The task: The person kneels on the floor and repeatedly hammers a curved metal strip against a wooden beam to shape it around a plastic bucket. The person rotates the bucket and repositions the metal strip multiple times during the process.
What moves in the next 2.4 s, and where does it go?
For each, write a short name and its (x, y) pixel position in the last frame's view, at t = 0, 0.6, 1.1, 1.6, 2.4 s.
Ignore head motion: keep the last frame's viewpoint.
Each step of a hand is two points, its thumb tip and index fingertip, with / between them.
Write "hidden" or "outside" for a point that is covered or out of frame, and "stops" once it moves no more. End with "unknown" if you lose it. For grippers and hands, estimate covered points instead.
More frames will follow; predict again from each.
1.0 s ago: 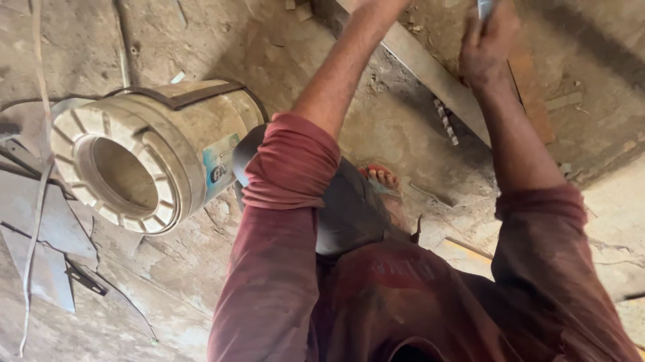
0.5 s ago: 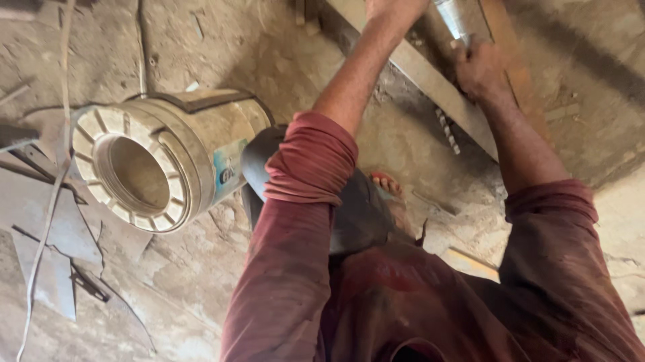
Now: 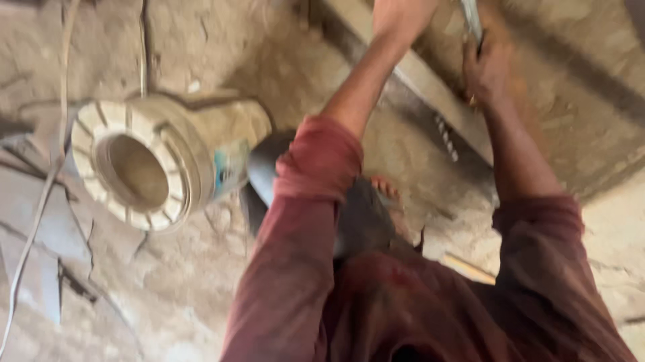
metal-handled hammer: (472, 18) (427, 147) (384, 238) stops
curved metal strip: hidden (402, 26) (379, 155) (306, 102) (238, 197)
left hand: outside (214, 9)/(234, 48) (223, 148)/(237, 168) (275, 153)/(276, 130) (188, 240)/(137, 232)
right hand: (459, 43)/(469, 45) (440, 177)/(451, 170) (414, 119)/(402, 102) (273, 176)/(277, 163) (255, 229)/(261, 221)

